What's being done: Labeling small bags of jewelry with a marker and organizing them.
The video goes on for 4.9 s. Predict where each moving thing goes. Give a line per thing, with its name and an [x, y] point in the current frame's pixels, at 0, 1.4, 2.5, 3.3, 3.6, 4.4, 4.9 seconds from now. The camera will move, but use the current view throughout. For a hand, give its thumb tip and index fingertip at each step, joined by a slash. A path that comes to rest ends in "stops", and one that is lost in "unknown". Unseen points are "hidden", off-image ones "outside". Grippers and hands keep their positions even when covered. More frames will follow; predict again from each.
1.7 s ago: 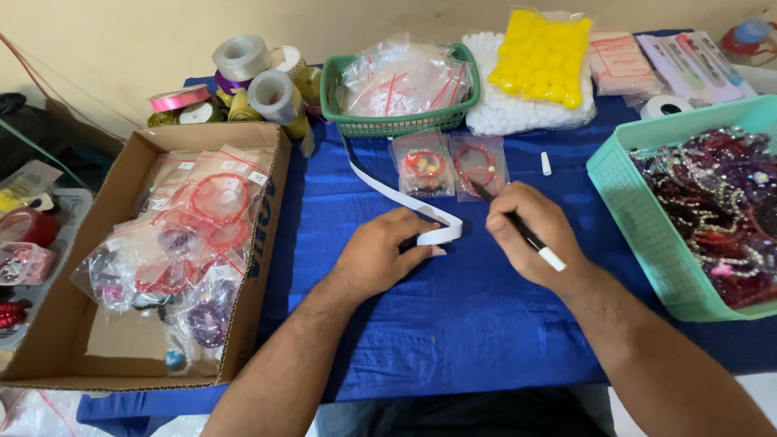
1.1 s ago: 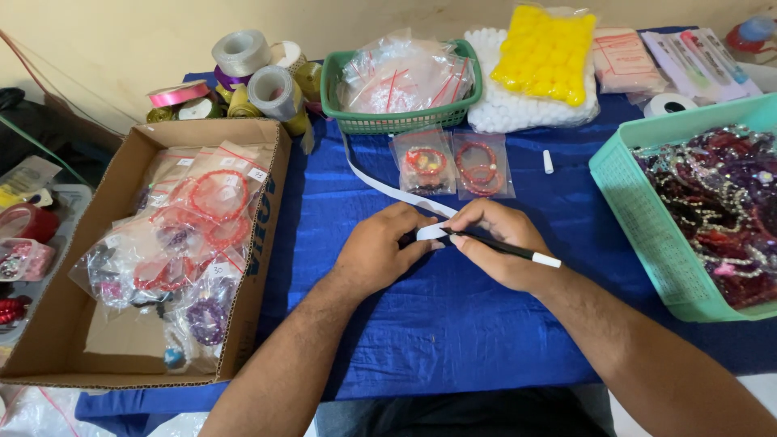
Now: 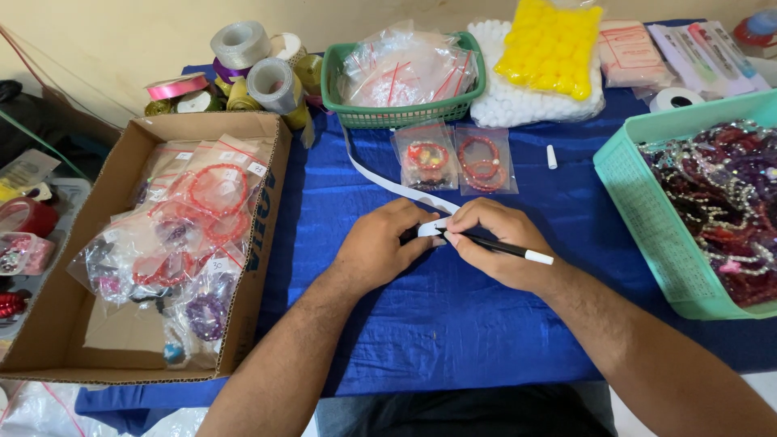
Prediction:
black marker with white end: [495, 245] [502, 242] [546, 193] [566, 176] stops
left hand: [434, 244]/[436, 221] [435, 245]/[433, 223] [439, 242]/[436, 222] [433, 245]/[434, 219] [435, 241]/[438, 214] [431, 233]/[434, 204] [443, 260]/[434, 221]
right hand: [452, 240]/[458, 232] [460, 235]/[462, 230] [562, 184]/[557, 155] [435, 240]/[447, 216] [439, 232]/[446, 212] [443, 230]/[444, 219] [486, 184]/[499, 150]

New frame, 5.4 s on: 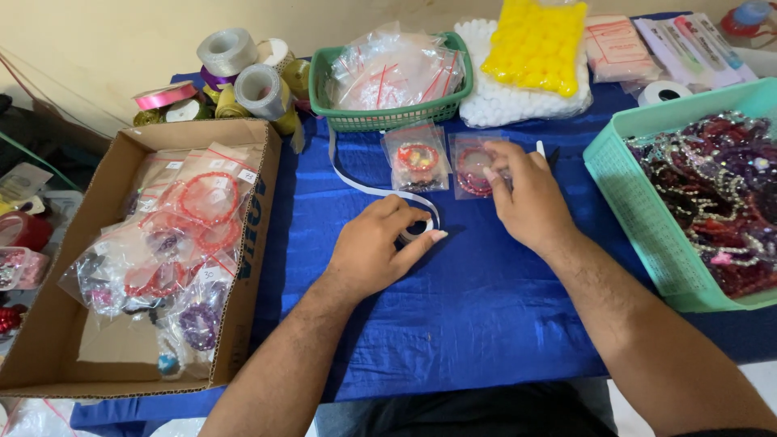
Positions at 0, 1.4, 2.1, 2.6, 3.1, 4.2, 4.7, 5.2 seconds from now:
small clear bag with red bead bracelet: [478, 166] [438, 231] [434, 231] [431, 232] [431, 238] [277, 167] [208, 200] [218, 209]
small white numbered sticker: hidden [459, 203] [451, 217] [451, 212] [449, 215] [293, 129] [234, 180] [237, 184]
left hand: [440, 241]/[427, 220] [432, 215]/[451, 205] [436, 227]/[446, 221] [433, 222]/[444, 221] [434, 225]/[443, 219] [278, 119]/[275, 114] [214, 199]/[198, 178] [336, 147]/[330, 140]
right hand: [490, 176]/[491, 147] [472, 208]/[473, 206] [460, 225]/[466, 218] [471, 213]/[484, 188] [461, 219]/[481, 190] [490, 178]/[522, 155] [498, 177]/[532, 152] [538, 177]/[570, 145]

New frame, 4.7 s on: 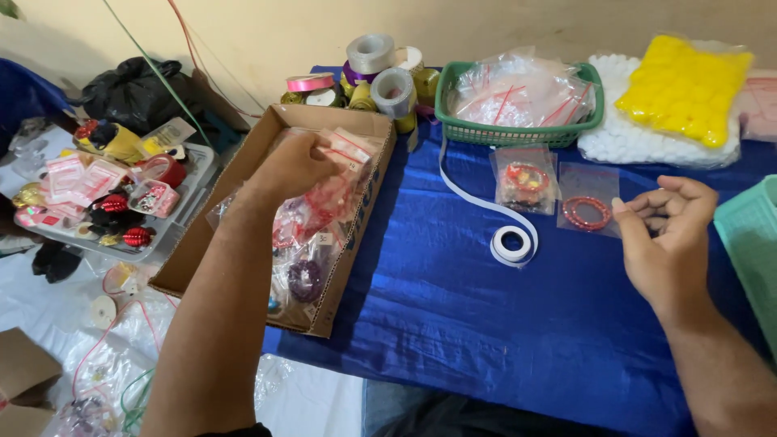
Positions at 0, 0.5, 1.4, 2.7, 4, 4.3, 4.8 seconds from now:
black marker with white end: [666, 226] [666, 226] [565, 228] [613, 225] [608, 275] stops
small clear bag with red bead bracelet: [336, 168] [347, 179] stops
small white numbered sticker: [361, 155] [369, 158] [389, 165] stops
left hand: [338, 169]/[327, 148] [470, 142]/[463, 135] [518, 263]/[520, 245] [530, 262]/[535, 238] stops
right hand: [618, 206]/[665, 188] [660, 217]/[709, 191] [550, 272]/[553, 251] [588, 249]/[603, 214] [561, 260]/[560, 253] stops

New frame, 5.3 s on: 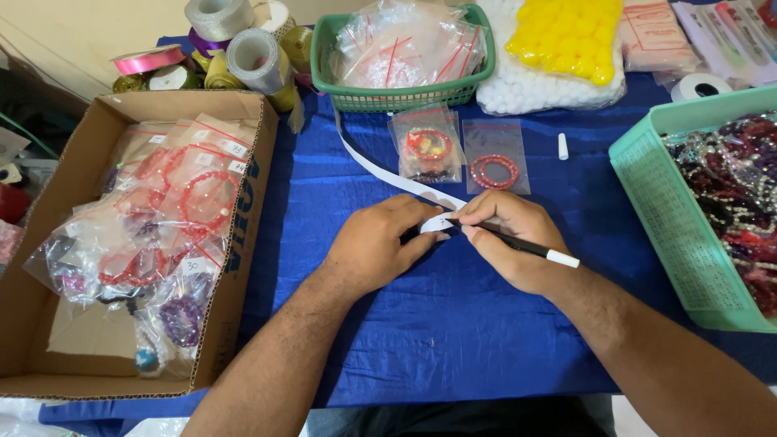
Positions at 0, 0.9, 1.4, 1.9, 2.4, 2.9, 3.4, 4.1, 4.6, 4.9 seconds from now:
black marker with white end: [515, 242] [519, 241] [579, 168] [569, 186] [617, 181] stops
roll of white labels with trailing strip: [432, 225] [433, 225] [435, 223] [437, 222] [442, 222] [445, 218] [443, 218] [416, 230] [357, 225] [331, 239]
small white numbered sticker: [441, 222] [444, 221] [444, 222] [444, 221] [448, 217] [455, 214] [457, 209] [469, 200] [484, 185] [486, 184]
left hand: [436, 243]/[441, 214] [437, 241]/[442, 213] [441, 242]/[446, 210] [437, 240]/[443, 208] [438, 238]/[439, 218] [443, 240]/[448, 207] [442, 236]/[447, 207] [420, 253]/[421, 230] [374, 223]/[353, 202] [332, 238]/[311, 229]
right hand: [473, 232]/[469, 225] [474, 227]/[473, 225] [555, 144]/[571, 119] [586, 181]/[580, 150] [455, 230]/[470, 208] [456, 226]/[464, 202] [456, 225]/[469, 207] [474, 205]/[485, 199] [486, 188]/[500, 178] [487, 187]/[504, 179]

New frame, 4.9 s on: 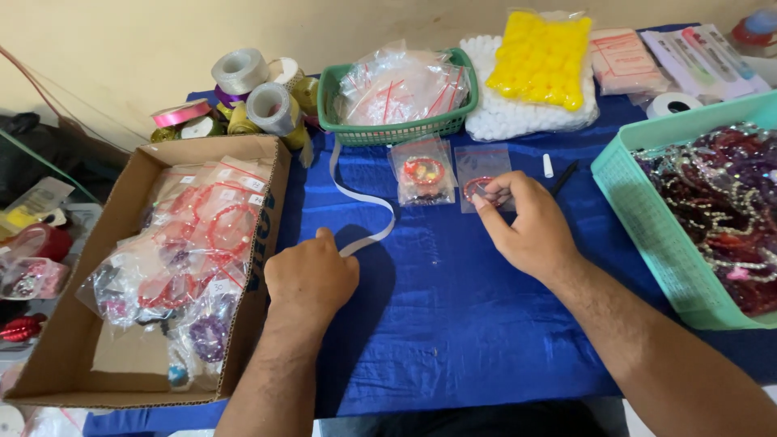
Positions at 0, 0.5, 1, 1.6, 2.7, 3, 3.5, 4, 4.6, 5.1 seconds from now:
roll of white labels with trailing strip: [339, 256] [386, 260] hidden hidden hidden [371, 222] [359, 224] stops
small clear bag with red double-strand bracelet: [484, 177] [484, 177] [484, 177] [484, 177] [484, 177] [483, 179] [482, 194] [437, 219] [442, 250] [439, 253]
small white numbered sticker: [477, 198] hidden hidden hidden [497, 158] [486, 153] [478, 161] [467, 186] [454, 218] [455, 221]
left hand: [340, 255]/[320, 248] [407, 255]/[390, 247] [411, 256]/[421, 224] [371, 246]/[351, 249] [382, 222]/[370, 184] [394, 224]/[367, 182] [428, 242]/[418, 223] [420, 215]/[441, 215] [431, 221]/[453, 219] [433, 225]/[449, 227]
right hand: [478, 201]/[493, 193] [479, 202]/[493, 192] [479, 203]/[491, 194] [479, 204]/[492, 192] [493, 190]/[505, 165] [485, 205]/[491, 160] [491, 212]/[484, 167] [458, 239]/[460, 208] [467, 220]/[461, 218] [463, 223]/[472, 219]

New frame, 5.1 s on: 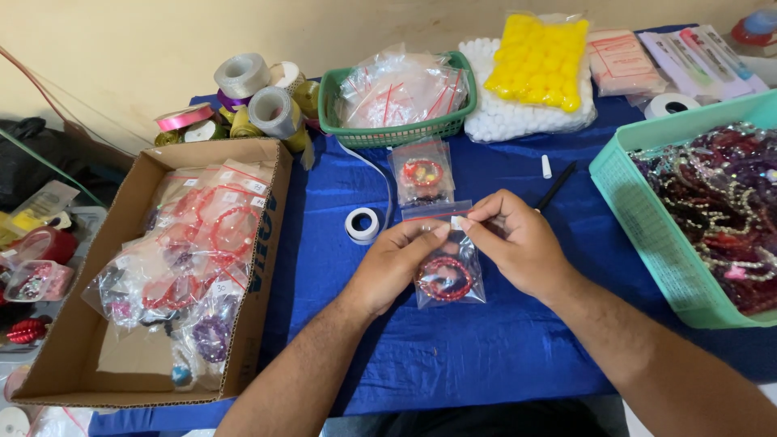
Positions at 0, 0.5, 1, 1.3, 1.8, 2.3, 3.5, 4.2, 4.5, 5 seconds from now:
black marker with white end: [554, 189] [554, 189] hidden hidden hidden [545, 210] [508, 206] [453, 255] [457, 253] [461, 243]
roll of white labels with trailing strip: [362, 225] [362, 225] [362, 225] [362, 225] [362, 225] [362, 225] [371, 226] [425, 255] [432, 261] [426, 244]
small clear bag with red double-strand bracelet: [443, 255] [438, 259] [366, 195] [223, 206] [219, 235] stops
small white numbered sticker: [459, 223] [455, 228] [376, 146] hidden hidden hidden [238, 212] stops
left hand: [437, 227]/[453, 230] [441, 237]/[449, 237] [360, 153]/[373, 161] [219, 171]/[235, 181] [224, 194]/[182, 159] [378, 172]/[361, 152] [380, 252]/[370, 217] [433, 270]/[425, 262] [442, 291]/[437, 260] [426, 264]/[427, 244]
right hand: [466, 225]/[475, 221] [469, 222]/[479, 210] [480, 212]/[494, 195] [484, 204]/[495, 188] [485, 209]/[492, 195] [551, 169]/[576, 159] [509, 198]/[500, 183] [455, 277]/[444, 241] [465, 269]/[447, 245] [463, 254]/[458, 229]

